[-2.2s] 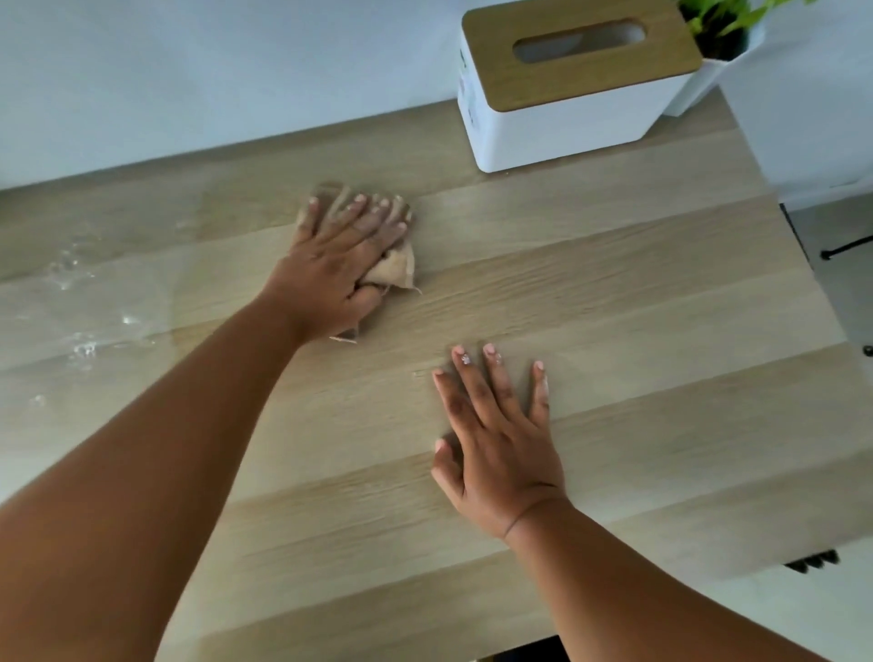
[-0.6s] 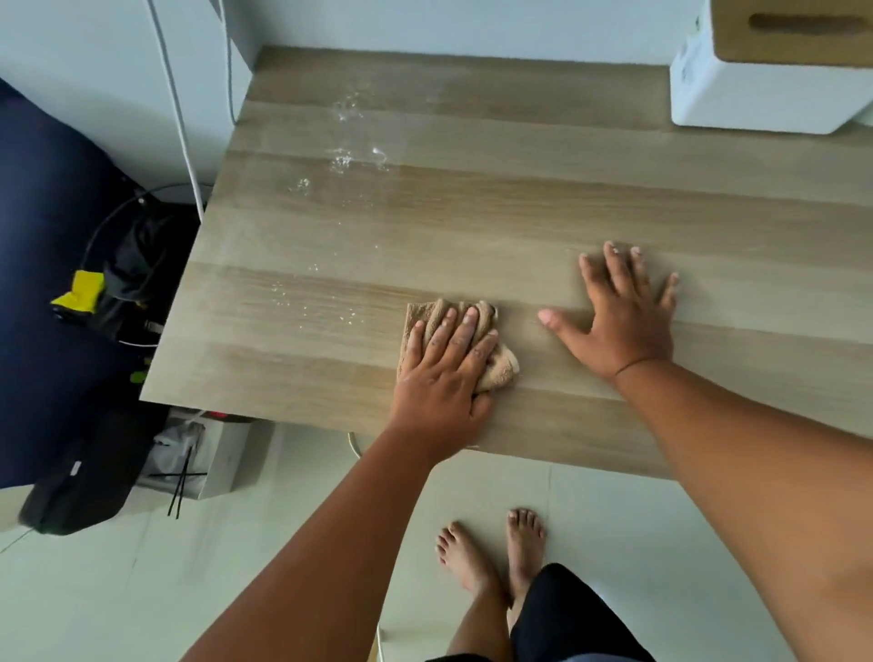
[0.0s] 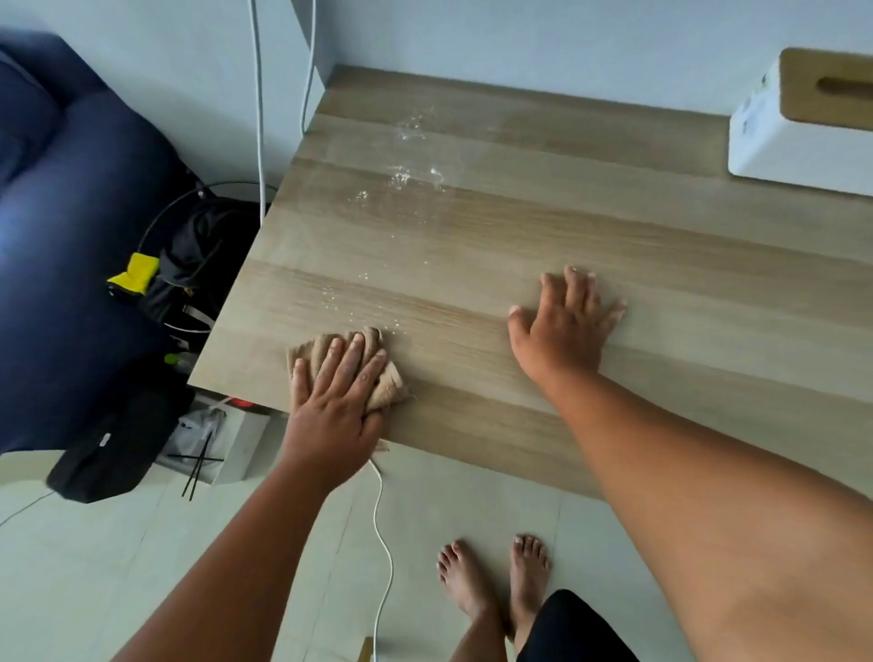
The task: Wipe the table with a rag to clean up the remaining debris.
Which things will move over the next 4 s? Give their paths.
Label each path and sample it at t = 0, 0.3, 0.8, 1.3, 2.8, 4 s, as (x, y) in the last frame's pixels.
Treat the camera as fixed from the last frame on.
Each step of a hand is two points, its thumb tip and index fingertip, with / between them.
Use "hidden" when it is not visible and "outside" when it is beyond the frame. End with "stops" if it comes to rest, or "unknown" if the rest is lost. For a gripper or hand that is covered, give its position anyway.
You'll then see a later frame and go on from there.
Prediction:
beige rag: (344, 378) (352, 335) (351, 351) (389, 335) (303, 267) (331, 260)
left hand: (376, 411)/(379, 356) (412, 345)/(382, 299) (380, 375)/(377, 332) (422, 365)/(417, 312) (356, 263)/(322, 238) (374, 277)/(355, 242)

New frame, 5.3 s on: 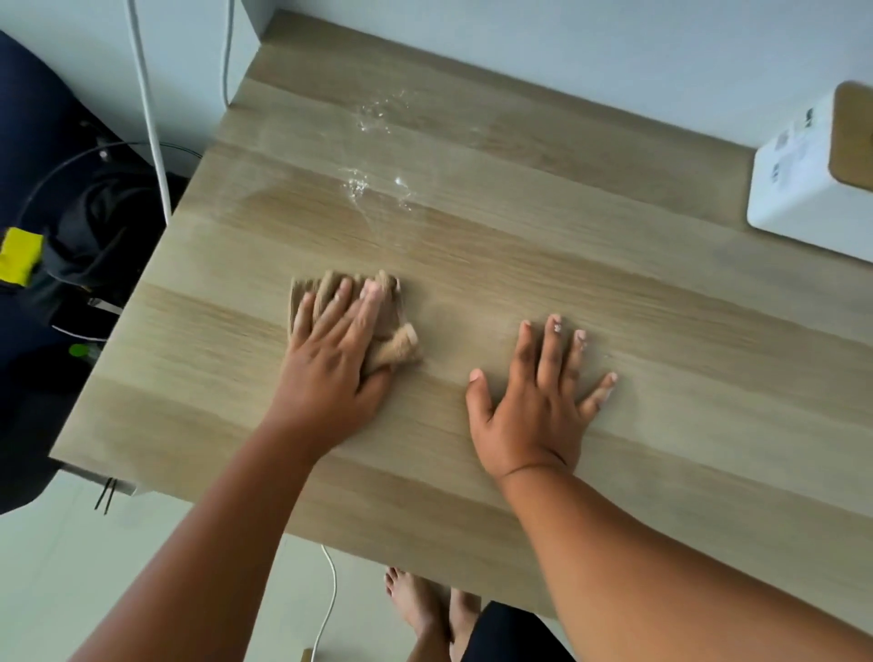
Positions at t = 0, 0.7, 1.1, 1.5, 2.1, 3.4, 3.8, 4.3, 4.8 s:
beige rag: (349, 325) (384, 291) (344, 314) (384, 228) (374, 305) (376, 203) (346, 248) (436, 249) (429, 178)
left hand: (385, 365)/(372, 288) (416, 323)/(412, 257) (376, 353)/(370, 283) (433, 242)/(412, 192) (404, 341)/(404, 283) (418, 231)/(413, 179) (377, 279)/(381, 226) (457, 293)/(473, 243) (469, 205)/(466, 154)

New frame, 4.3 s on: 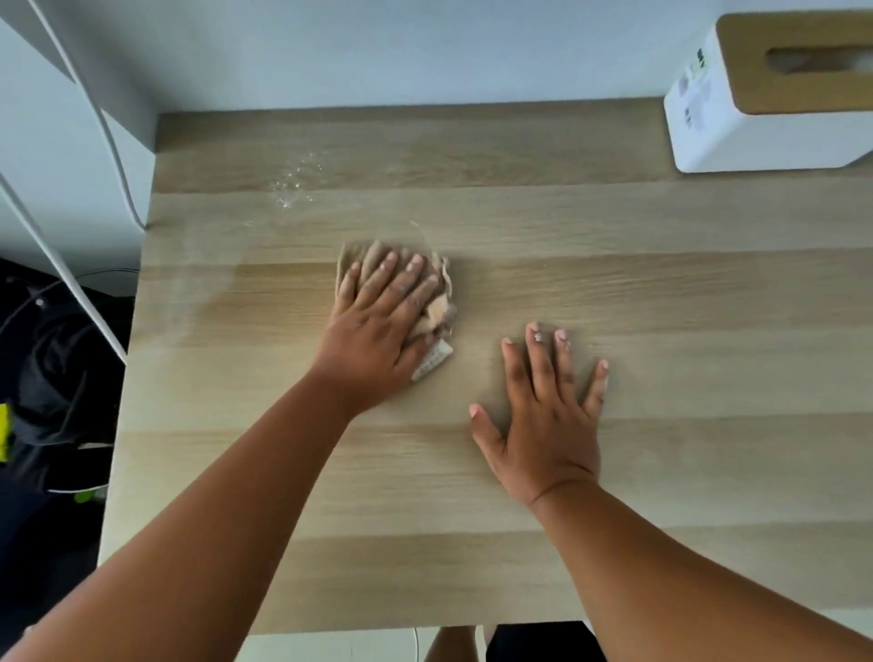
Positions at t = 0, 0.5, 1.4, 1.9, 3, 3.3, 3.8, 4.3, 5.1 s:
beige rag: (394, 300) (363, 233) (396, 206) (384, 345) (409, 236) (382, 303) (246, 446) (200, 429) (226, 249)
left hand: (429, 336)/(428, 281) (411, 246)/(391, 196) (438, 219)/(422, 171) (419, 377)/(414, 318) (446, 266)/(443, 216) (417, 336)/(415, 281) (284, 472)/(280, 404) (245, 432)/(210, 368) (274, 246)/(234, 201)
right hand: (478, 404)/(514, 342) (479, 405)/(515, 343) (477, 407)/(513, 344) (477, 407)/(512, 344) (479, 404)/(515, 344) (477, 404)/(513, 342) (479, 408)/(513, 346) (436, 322)/(464, 275) (419, 275)/(457, 216)

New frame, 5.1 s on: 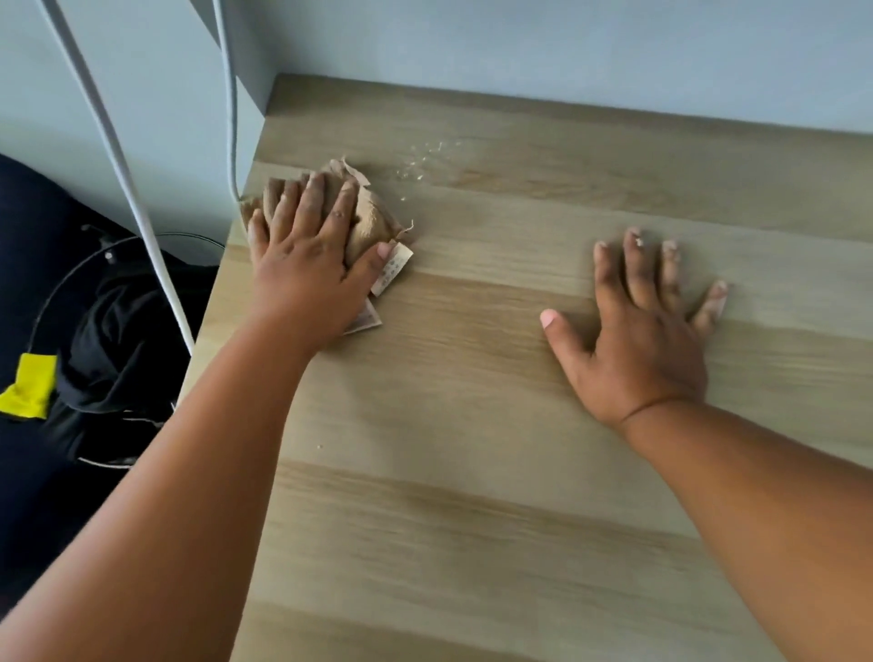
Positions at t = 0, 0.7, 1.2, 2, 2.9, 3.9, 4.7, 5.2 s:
beige rag: (327, 238) (322, 266) (327, 455) (419, 298) (375, 289) (329, 203) (380, 197) (355, 115)
left hand: (384, 244)/(345, 183) (378, 273)/(346, 215) (373, 483)/(357, 404) (469, 331)/(461, 264) (408, 317)/(411, 254) (366, 226)/(357, 165) (404, 223)/(400, 175) (400, 113)/(339, 86)

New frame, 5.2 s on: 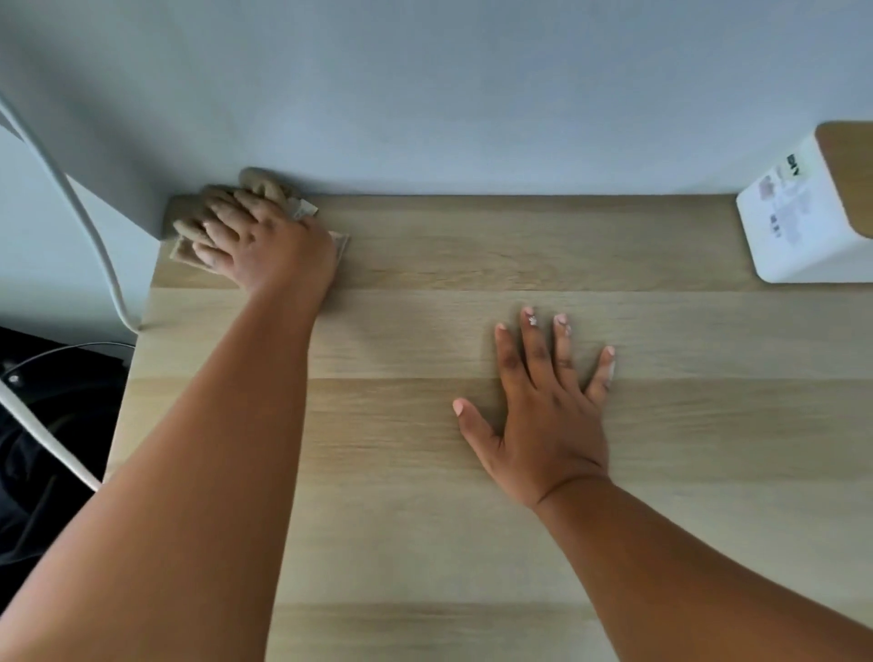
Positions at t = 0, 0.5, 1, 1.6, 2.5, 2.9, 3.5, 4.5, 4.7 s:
beige rag: (254, 227) (388, 305) (240, 270) (247, 400) (326, 354) (402, 455) outside outside (815, 436)
left hand: (298, 220)/(234, 200) (409, 336)/(413, 278) (282, 269)/(241, 223) (270, 449)/(273, 371) (373, 397)/(359, 321) (445, 503)/(428, 410) outside (589, 526)/(547, 447) (585, 524)/(543, 444)
right hand: (461, 396)/(504, 325) (460, 396)/(503, 326) (461, 396)/(506, 326) (460, 396)/(504, 326) (463, 394)/(505, 325) (487, 393)/(498, 330) (677, 648)/(642, 583) outside (757, 433)/(787, 370)

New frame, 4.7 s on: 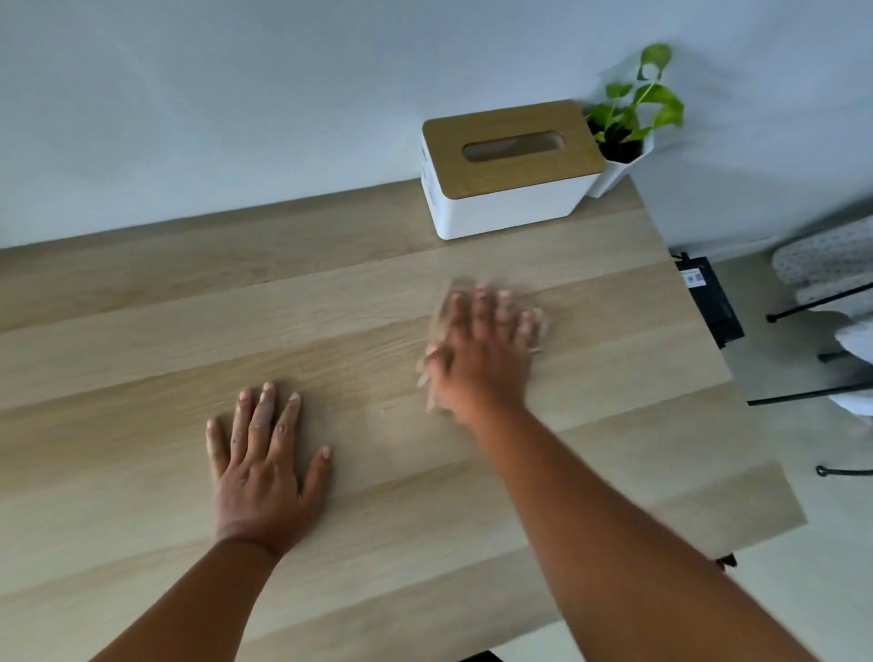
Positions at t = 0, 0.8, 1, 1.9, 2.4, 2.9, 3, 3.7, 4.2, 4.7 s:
beige rag: (480, 344) (409, 345) (440, 402) (584, 450) (469, 419) (618, 418) (589, 412) (608, 464) (418, 554) (598, 546)
left hand: (319, 449)/(286, 399) (319, 450)/(287, 400) (319, 450)/(287, 401) (320, 449)/(287, 401) (319, 448)/(288, 400) (319, 449)/(288, 401) (319, 448)/(288, 400) (321, 448)/(290, 399) (321, 450)/(290, 398) (393, 532)/(355, 484)
right hand: (439, 352)/(461, 302) (366, 362)/(375, 310) (421, 430)/(404, 377) (546, 461)/(546, 405) (421, 439)/(434, 383) (583, 410)/(601, 369) (546, 402)/(569, 359) (563, 455)/(593, 414) (374, 591)/(370, 520) (567, 570)/(558, 505)

